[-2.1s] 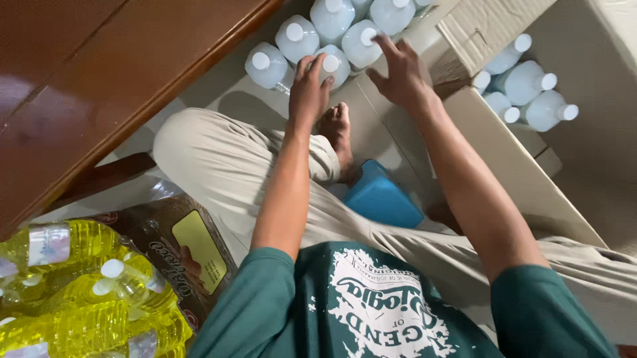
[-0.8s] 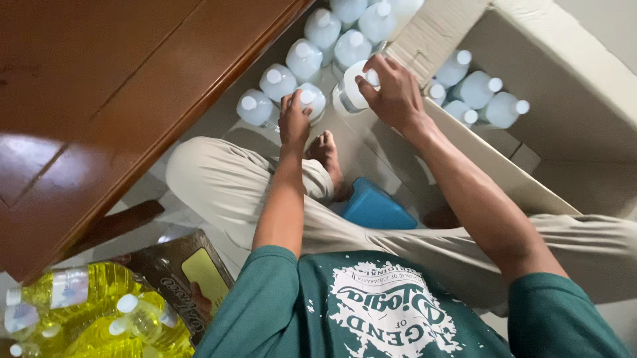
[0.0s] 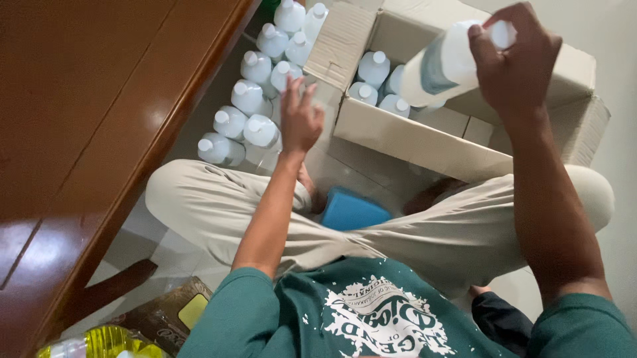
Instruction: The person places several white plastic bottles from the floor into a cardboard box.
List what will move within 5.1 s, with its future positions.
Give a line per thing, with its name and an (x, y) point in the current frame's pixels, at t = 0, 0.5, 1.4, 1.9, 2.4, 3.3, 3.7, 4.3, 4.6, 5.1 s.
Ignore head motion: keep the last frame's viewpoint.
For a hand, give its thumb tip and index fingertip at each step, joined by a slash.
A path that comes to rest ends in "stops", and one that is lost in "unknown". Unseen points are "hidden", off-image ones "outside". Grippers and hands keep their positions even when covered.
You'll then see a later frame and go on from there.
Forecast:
white plastic bottle: (448, 64) (465, 84) (444, 104) (437, 112) (426, 114) (414, 121) (419, 119) (424, 116) stops
left hand: (315, 105)/(316, 87) (374, 91)/(367, 68) (365, 88)/(368, 79) (364, 92)/(367, 80) (364, 99)/(368, 82) (360, 97)/(365, 84) (365, 99)/(360, 89) (198, 103)/(177, 77) (189, 111)/(170, 82) (172, 108)/(161, 81)
right hand: (476, 28)/(488, 32) (487, 58)/(498, 58) (452, 87)/(463, 84) (443, 99)/(454, 96) (433, 105)/(439, 104) (413, 117)/(425, 113) (417, 106)/(423, 98) (333, 114)/(327, 112) (260, 137)/(255, 121) (247, 142)/(245, 127)

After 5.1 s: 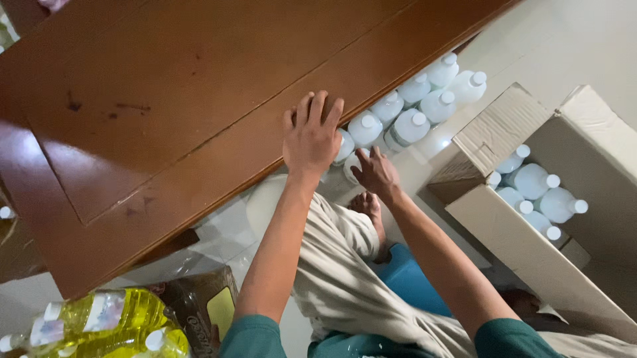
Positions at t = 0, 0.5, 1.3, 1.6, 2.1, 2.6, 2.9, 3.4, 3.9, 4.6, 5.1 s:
white plastic bottle: (356, 167) (360, 168) (447, 193) (532, 220) outside outside outside (630, 238) (621, 235) (604, 227) (588, 228)
left hand: (327, 123)/(339, 99) (328, 125)/(341, 102) (346, 135)/(352, 109) (407, 159)/(414, 136) (510, 227)/(527, 203) (530, 254)/(532, 218) (539, 247)/(533, 217) (539, 257)/(558, 237) (574, 251)/(556, 239) (549, 245)/(543, 236) (521, 251)/(555, 239)
right hand: (353, 170)/(357, 154) (358, 166)/(365, 157) (474, 182)/(485, 188) (592, 203)/(611, 217) outside outside outside outside outside (631, 218)/(621, 228) (597, 228)/(606, 225)

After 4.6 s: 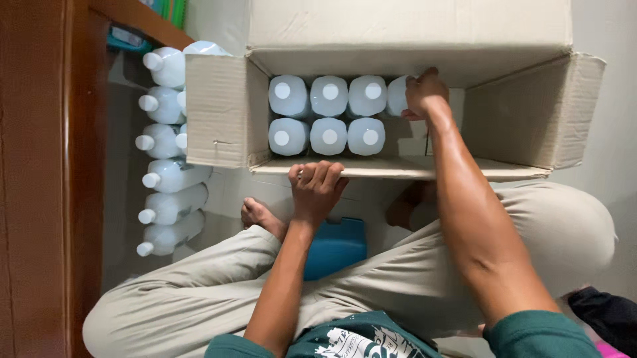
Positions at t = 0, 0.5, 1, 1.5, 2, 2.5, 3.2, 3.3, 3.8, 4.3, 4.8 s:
white plastic bottle: (174, 205) (174, 205) (174, 205) (174, 205) (174, 214) (182, 210) (179, 219) (177, 221) (200, 227) (322, 172) (441, 122)
left hand: (350, 173)/(339, 171) (342, 190)/(341, 171) (277, 214)/(275, 181) (242, 251)/(235, 236) (230, 233)/(232, 232) (225, 228)/(230, 228) (247, 272)/(248, 262) (229, 239)/(226, 236) (259, 228)/(251, 227) (263, 202)/(263, 199) (311, 178)/(297, 183)
right hand: (401, 79)/(411, 87) (400, 99)/(414, 81) (338, 127)/(342, 120) (199, 233)/(195, 226) (145, 249)/(123, 240) (156, 235)/(143, 238) (149, 246)/(147, 242) (145, 249)/(143, 246) (155, 257)/(153, 257) (315, 179)/(327, 169) (462, 104)/(480, 102)

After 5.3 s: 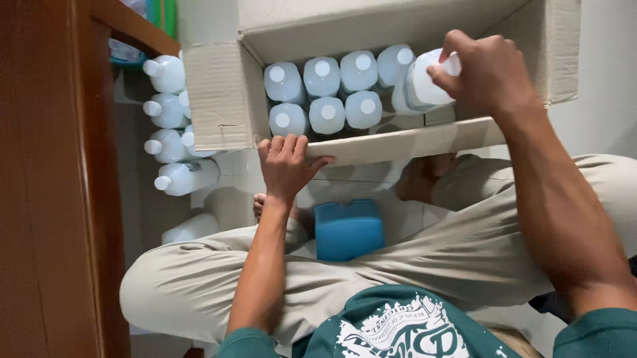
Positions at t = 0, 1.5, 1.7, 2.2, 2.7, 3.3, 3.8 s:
white plastic bottle: (424, 83) (393, 108) (393, 109) (398, 107) (403, 105) stops
left hand: (335, 158)/(302, 149) (328, 165)/(298, 151) (325, 172)/(302, 145) (295, 185)/(276, 162) (277, 235)/(261, 226) (281, 247)/(269, 244) (277, 238)/(265, 239)
right hand: (433, 71)/(450, 57) (393, 109)/(401, 98) (388, 110)/(398, 98) (328, 129)/(322, 120) (218, 228)/(207, 225) (177, 276)/(148, 270) (174, 265)/(163, 259)

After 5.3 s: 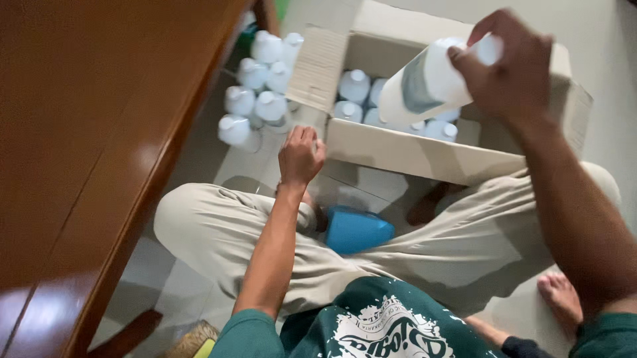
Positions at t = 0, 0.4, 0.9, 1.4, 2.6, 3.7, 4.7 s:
white plastic bottle: (430, 84) (503, 88) (489, 103) (474, 115) (447, 136) (459, 105) (469, 107)
left hand: (317, 143)/(313, 140) (395, 144)/(395, 119) (419, 137)/(412, 122) (425, 123)/(409, 129) (414, 133)/(404, 133) (365, 140)/(362, 112) (358, 131)/(341, 100)
right hand: (454, 53)/(475, 47) (526, 54)/(544, 50) (510, 81)/(523, 79) (494, 98)/(513, 100) (462, 130)/(468, 116) (462, 93)/(467, 83) (408, 75)/(403, 59)

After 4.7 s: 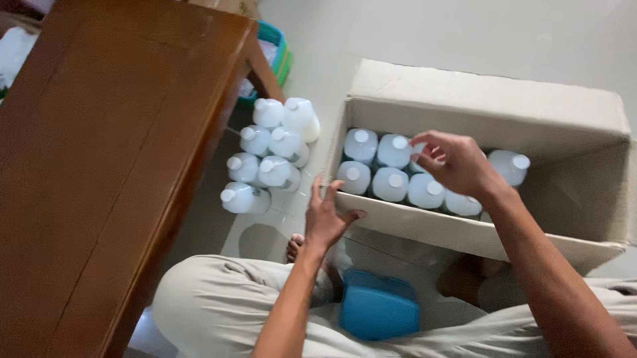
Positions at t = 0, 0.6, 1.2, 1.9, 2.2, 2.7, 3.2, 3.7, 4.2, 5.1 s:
white plastic bottle: (279, 173) (279, 173) (264, 177) (266, 178) (266, 181) (268, 209) (334, 211) (545, 182) (566, 186) (523, 201)
left hand: (364, 215)/(342, 182) (332, 236)/(305, 194) (276, 251)/(269, 238) (282, 241)/(270, 235) (270, 236)/(264, 231) (245, 206)/(249, 203) (273, 205)/(276, 197) (408, 219)/(405, 205) (453, 245)/(451, 222) (459, 226)/(452, 219)
right hand: (417, 160)/(410, 141) (317, 171)/(309, 164) (261, 182)/(257, 165) (255, 176)/(260, 169) (258, 180)/(262, 172) (253, 205)/(263, 198) (338, 188)/(352, 184) (609, 144)/(622, 153) (614, 159)/(629, 163) (543, 193)/(555, 193)

